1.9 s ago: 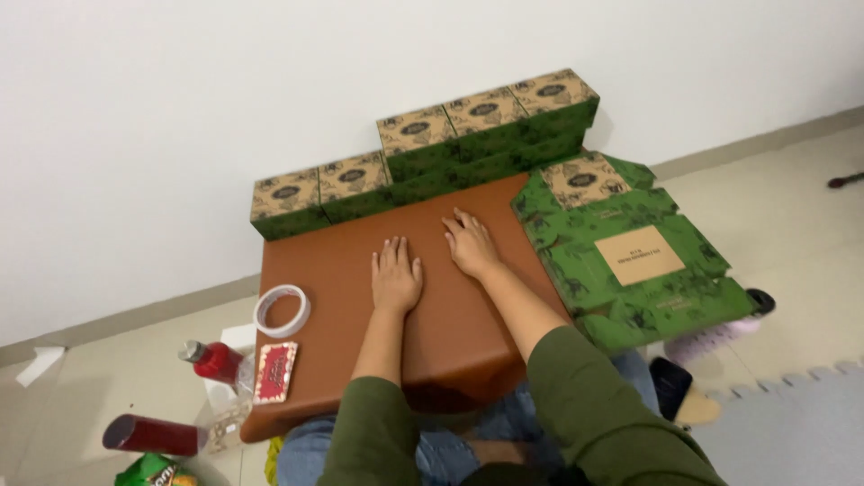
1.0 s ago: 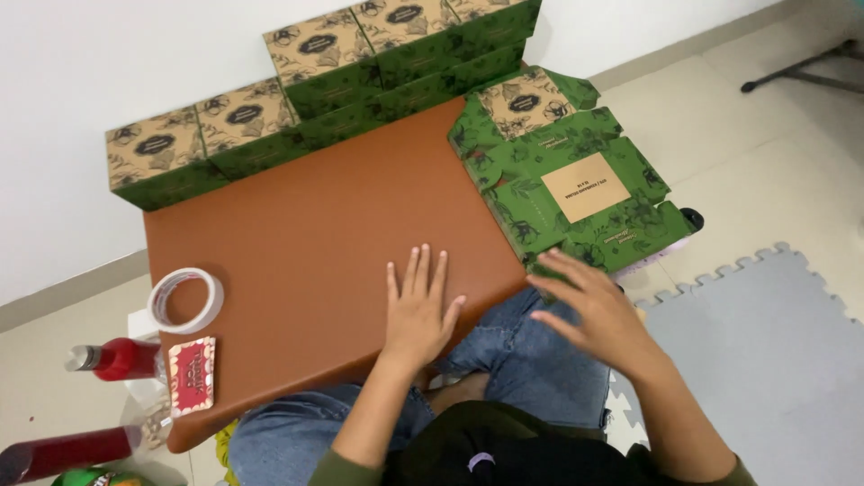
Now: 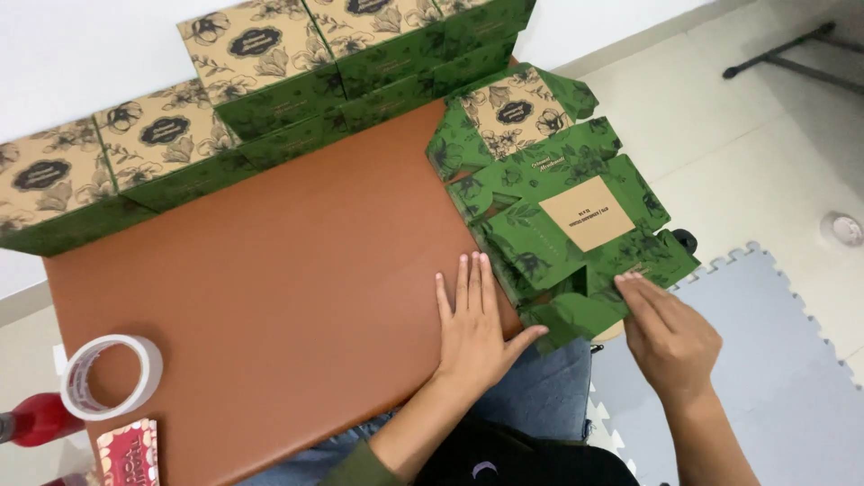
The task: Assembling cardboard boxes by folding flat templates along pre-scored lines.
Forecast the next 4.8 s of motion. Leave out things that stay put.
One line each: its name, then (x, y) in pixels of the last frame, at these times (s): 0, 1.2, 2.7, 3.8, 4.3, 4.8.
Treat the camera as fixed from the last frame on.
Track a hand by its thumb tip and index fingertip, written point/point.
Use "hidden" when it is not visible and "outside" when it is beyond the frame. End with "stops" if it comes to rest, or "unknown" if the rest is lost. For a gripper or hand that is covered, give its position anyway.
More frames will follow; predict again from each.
green and kraft cardboard box template: (567, 196) (380, 283) (355, 308) (365, 349) (350, 342) (355, 336)
left hand: (546, 329)/(482, 262) outside/(325, 484) (287, 419)/(282, 393) outside/(307, 456) (265, 411)/(230, 405) (277, 396)/(234, 389)
right hand: (634, 292)/(624, 278) (466, 380)/(459, 388) (405, 412)/(412, 341) (517, 405)/(449, 369) (439, 326)/(444, 276) (290, 439)/(280, 381)

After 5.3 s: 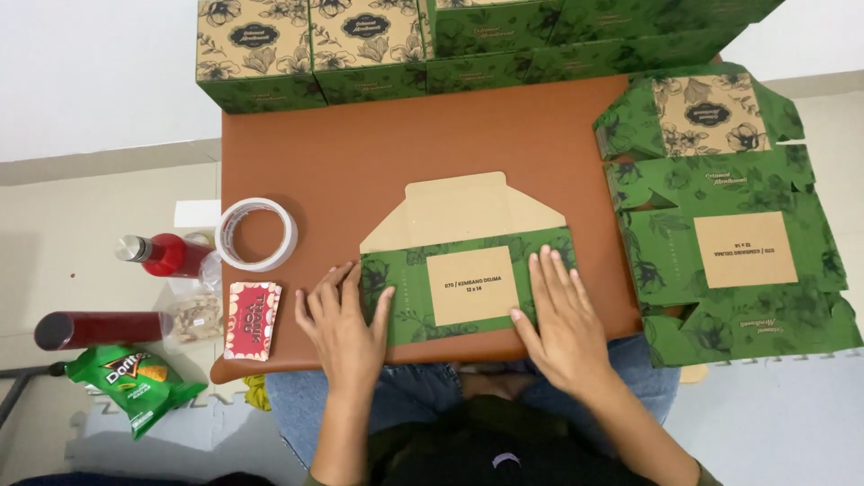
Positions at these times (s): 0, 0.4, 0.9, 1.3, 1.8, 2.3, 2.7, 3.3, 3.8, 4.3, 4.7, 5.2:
green and kraft cardboard box template: (467, 263) (473, 262) (459, 262) (461, 261) (465, 247) (460, 255) (456, 256) (462, 252) (487, 245) (431, 252) (427, 253) (438, 250)
left hand: (393, 288)/(362, 269) (376, 285)/(365, 268) (366, 283)/(355, 275) (375, 173)/(373, 166) (476, 257)/(460, 208) (482, 275)/(473, 228) (481, 278)/(474, 231) (509, 300)/(500, 252) (445, 281)/(422, 260) (387, 311)/(364, 259) (420, 285)/(408, 241) (424, 282)/(418, 240)
right hand: (513, 312)/(533, 258) (409, 313)/(418, 257) (508, 269)/(507, 222) (514, 316)/(513, 289) (497, 322)/(520, 272) (470, 219)/(493, 180) (514, 320)/(531, 275) (499, 227)/(492, 190) (582, 247)/(572, 226) (424, 310)/(433, 257) (445, 291)/(449, 237) (432, 235)/(444, 184)

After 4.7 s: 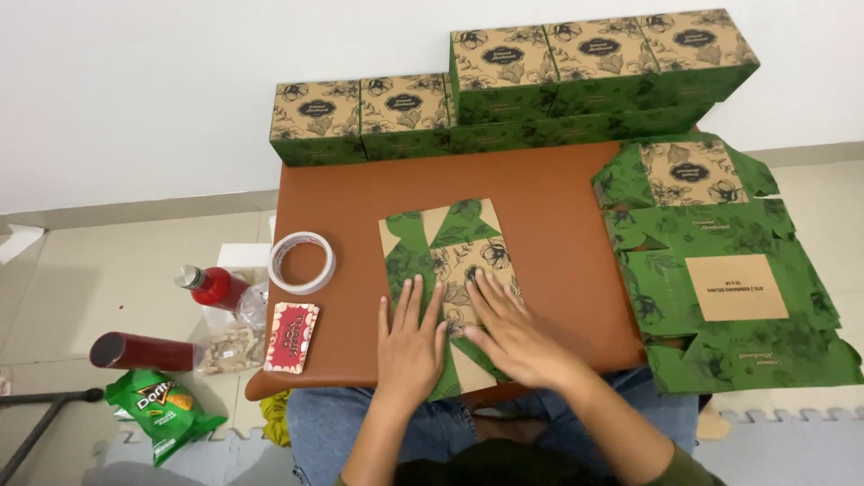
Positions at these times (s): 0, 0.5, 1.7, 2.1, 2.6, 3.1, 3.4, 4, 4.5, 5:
green and kraft cardboard box template: (452, 294) (462, 293) (487, 259) (490, 242) (491, 244) (488, 258) (483, 253) (467, 245) (494, 248) (491, 247)
left hand: (446, 324)/(437, 283) (449, 322)/(445, 284) (494, 346)/(497, 321) (486, 336)/(469, 279) (479, 364)/(485, 346) (496, 382)/(487, 353) (503, 351)/(482, 344) (504, 342)/(485, 342) (505, 371)/(491, 345) (453, 372)/(401, 328)
right hand: (469, 328)/(472, 282) (457, 279)/(469, 238) (557, 190)/(558, 183) (560, 255)/(556, 213) (576, 351)/(563, 340) (536, 392)/(524, 359) (525, 345)/(520, 304) (532, 368)/(526, 332) (526, 355)/(522, 321) (526, 357)/(519, 323)

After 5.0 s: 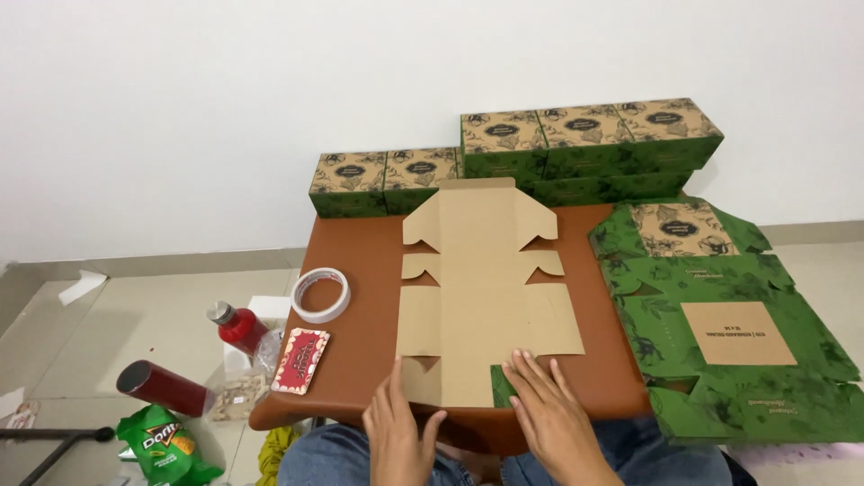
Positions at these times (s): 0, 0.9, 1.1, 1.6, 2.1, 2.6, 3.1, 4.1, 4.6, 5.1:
left hand: (443, 417)/(397, 363) (492, 384)/(479, 336) (501, 450)/(482, 390) (499, 382)/(502, 336) (505, 381)/(479, 316) (502, 376)/(489, 329) (497, 376)/(476, 343) (482, 337)/(467, 310) (451, 330)/(448, 311) (479, 367)/(463, 334)
right hand: (513, 400)/(508, 367) (514, 396)/(509, 362) (513, 397)/(507, 362) (523, 394)/(533, 361) (522, 393)/(524, 345) (513, 312)/(509, 283) (509, 340)/(510, 307) (506, 337)/(479, 318) (508, 338)/(478, 321) (506, 366)/(489, 342)

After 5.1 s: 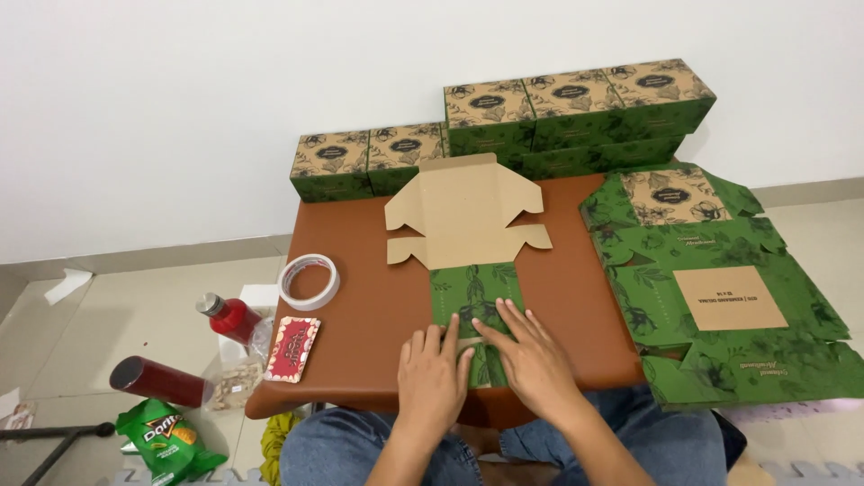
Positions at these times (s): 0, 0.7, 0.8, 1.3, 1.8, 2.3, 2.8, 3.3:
green and kraft cardboard box template: (471, 270) (474, 301) (473, 303) (474, 300) (474, 302) (483, 299) stops
left hand: (469, 350)/(451, 317) (498, 369)/(471, 302) (501, 371)/(495, 308) (489, 359)/(500, 324) (491, 355)/(505, 332) (473, 319)/(439, 294) (482, 316)/(453, 276) (461, 273)/(434, 257)
right hand: (497, 347)/(479, 323) (522, 371)/(498, 336) (530, 345)/(516, 306) (507, 306)/(514, 276) (508, 300)/(506, 280) (508, 261)/(510, 261) (502, 260)/(504, 259) (497, 258)/(516, 245)

